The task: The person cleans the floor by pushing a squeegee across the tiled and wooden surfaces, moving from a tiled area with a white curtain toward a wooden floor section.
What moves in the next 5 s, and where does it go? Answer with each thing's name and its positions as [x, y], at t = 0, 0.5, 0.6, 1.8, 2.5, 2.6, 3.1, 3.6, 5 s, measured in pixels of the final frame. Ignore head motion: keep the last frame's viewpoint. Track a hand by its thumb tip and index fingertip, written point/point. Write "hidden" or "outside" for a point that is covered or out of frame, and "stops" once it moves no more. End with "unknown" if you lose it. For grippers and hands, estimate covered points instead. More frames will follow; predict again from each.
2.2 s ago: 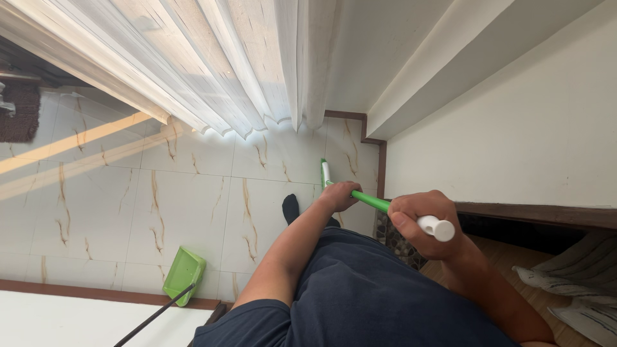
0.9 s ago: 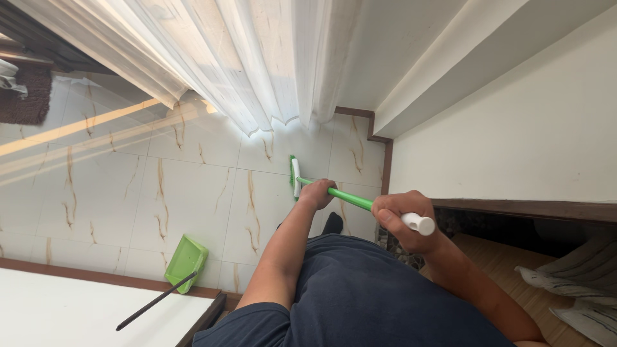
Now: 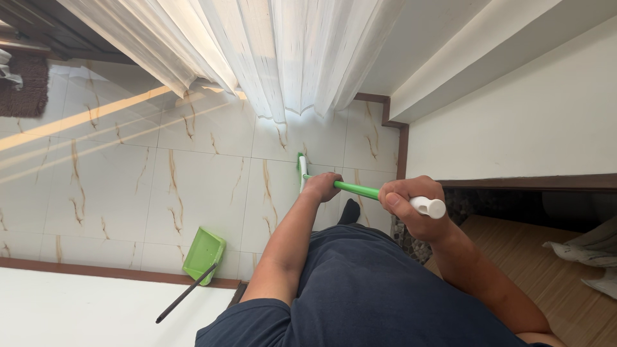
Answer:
green and white long-handled squeegee: [349, 188] [347, 194] [344, 196] [323, 201] [325, 205] [326, 211] [309, 212] [327, 211] [380, 249]
left hand: [338, 189]/[340, 185] [346, 197]/[349, 191] [343, 197]/[346, 193] [325, 200]/[326, 195] [329, 202]/[331, 198] [332, 209]/[334, 204] [310, 206]/[312, 203] [324, 202]/[325, 200] [371, 238]/[373, 233]
right hand: [390, 196]/[397, 215] [362, 213]/[366, 226] [358, 210]/[365, 226] [342, 220]/[357, 239] [337, 234]/[356, 251] [327, 237]/[345, 252] [322, 243]/[344, 256] [364, 246]/[364, 261] [405, 298]/[422, 312]

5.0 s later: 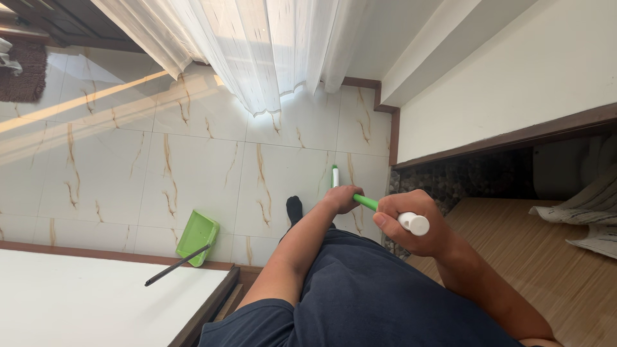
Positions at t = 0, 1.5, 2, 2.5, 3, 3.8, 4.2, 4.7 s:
green and white long-handled squeegee: [362, 200] [348, 220] [334, 231] [315, 231] [299, 237] [303, 249] [304, 247] [328, 268]
left hand: [358, 203]/[360, 198] [340, 212]/[341, 209] [337, 223]/[340, 221] [318, 221]/[321, 219] [306, 228]/[309, 225] [313, 241]/[316, 238] [308, 231]/[310, 229] [330, 254]/[334, 251]
right hand: [378, 218]/[394, 230] [393, 254]/[391, 265] [336, 271]/[354, 284] [327, 276]/[346, 297] [299, 279]/[302, 292] [287, 291]/[299, 308] [315, 305]/[325, 327] [326, 323]/[343, 340]

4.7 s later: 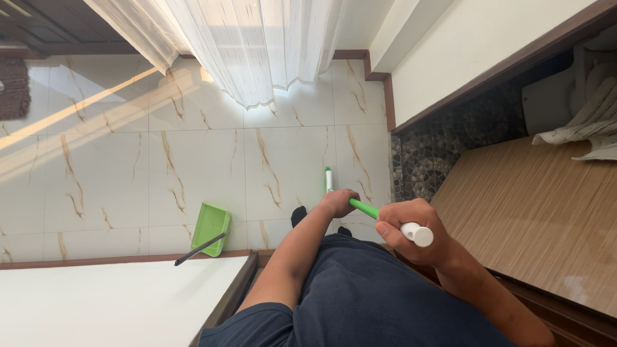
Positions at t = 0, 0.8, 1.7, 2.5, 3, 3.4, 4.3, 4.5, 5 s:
green and white long-handled squeegee: [360, 205] [383, 215] [386, 216] [390, 218] [380, 218] [408, 228] [420, 237] [409, 236] [387, 231]
left hand: [354, 206]/[356, 203] [374, 214]/[376, 211] [375, 214]/[376, 211] [378, 214]/[379, 211] [362, 210]/[364, 209] [392, 221]/[394, 218] [402, 229]/[403, 225] [391, 228]/[392, 225] [370, 220]/[371, 218]
right hand: [380, 226]/[399, 238] [404, 248]/[426, 257] [422, 245]/[443, 257] [424, 260]/[449, 271] [443, 253]/[453, 268] [451, 272]/[476, 285] [466, 278]/[483, 289] [462, 273]/[466, 284] [451, 274]/[466, 293]

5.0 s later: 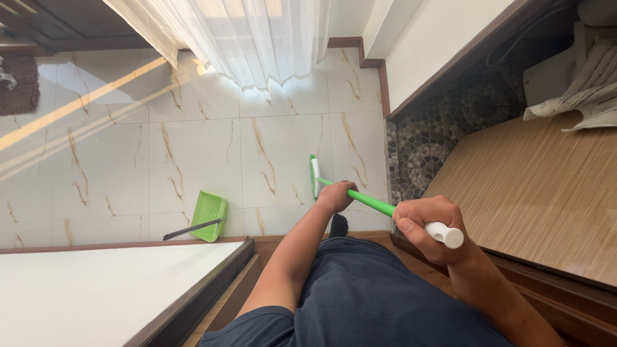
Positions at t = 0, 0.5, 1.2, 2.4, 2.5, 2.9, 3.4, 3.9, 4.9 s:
green and white long-handled squeegee: [362, 198] [355, 203] [353, 211] [323, 220] [325, 218] [368, 231] [351, 228] [388, 240] [407, 252]
left hand: [353, 196]/[355, 194] [352, 205]/[354, 202] [353, 210]/[356, 207] [322, 213]/[324, 211] [324, 211]/[326, 210] [362, 224]/[364, 221] [338, 216]/[341, 215] [378, 230]/[380, 227] [386, 239]/[389, 236]
right hand: [403, 220]/[418, 239] [379, 222]/[380, 232] [355, 242]/[375, 257] [332, 254]/[342, 271] [338, 255]/[350, 272] [392, 270]/[411, 290] [389, 272]/[405, 287] [414, 289]/[436, 303] [467, 294]/[482, 315]

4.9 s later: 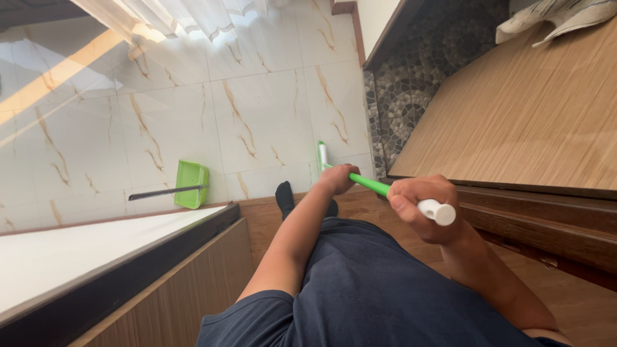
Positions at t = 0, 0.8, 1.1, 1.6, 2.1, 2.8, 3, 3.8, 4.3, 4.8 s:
green and white long-handled squeegee: [362, 181] [373, 192] [341, 190] [329, 198] [308, 205] [328, 216] [328, 215] [347, 227] [365, 233] [364, 236]
left hand: [353, 179]/[357, 177] [365, 188]/[366, 186] [336, 184]/[337, 182] [333, 192]/[335, 189] [312, 197]/[315, 195] [330, 208]/[332, 204] [325, 203]/[327, 200] [342, 214]/[344, 211] [358, 215]/[359, 211] [353, 219]/[355, 216]
right hand: [396, 197]/[411, 215] [405, 219]/[423, 234] [371, 216]/[389, 231] [340, 234]/[353, 250] [318, 245]/[326, 264] [339, 252]/[351, 271] [351, 259]/[367, 278] [374, 278]/[392, 294] [408, 301]/[431, 320] [393, 291]/[401, 300]

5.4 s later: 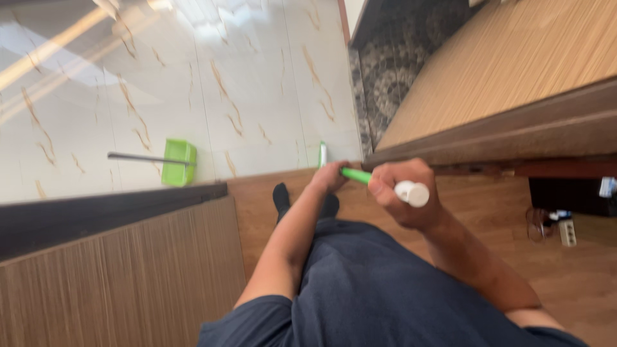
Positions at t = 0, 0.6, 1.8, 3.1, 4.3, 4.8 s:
green and white long-handled squeegee: [353, 173] [316, 171] [310, 206] [335, 218] [352, 221] [372, 230]
left hand: [349, 177]/[350, 168] [320, 174]/[320, 170] [319, 203]/[325, 200] [332, 210]/[334, 208] [342, 209]/[343, 206] [359, 220]/[361, 215]
right hand: [374, 181]/[391, 196] [326, 183]/[336, 191] [289, 233]/[301, 246] [350, 250]/[360, 262] [392, 269]/[402, 280] [406, 276]/[419, 287]

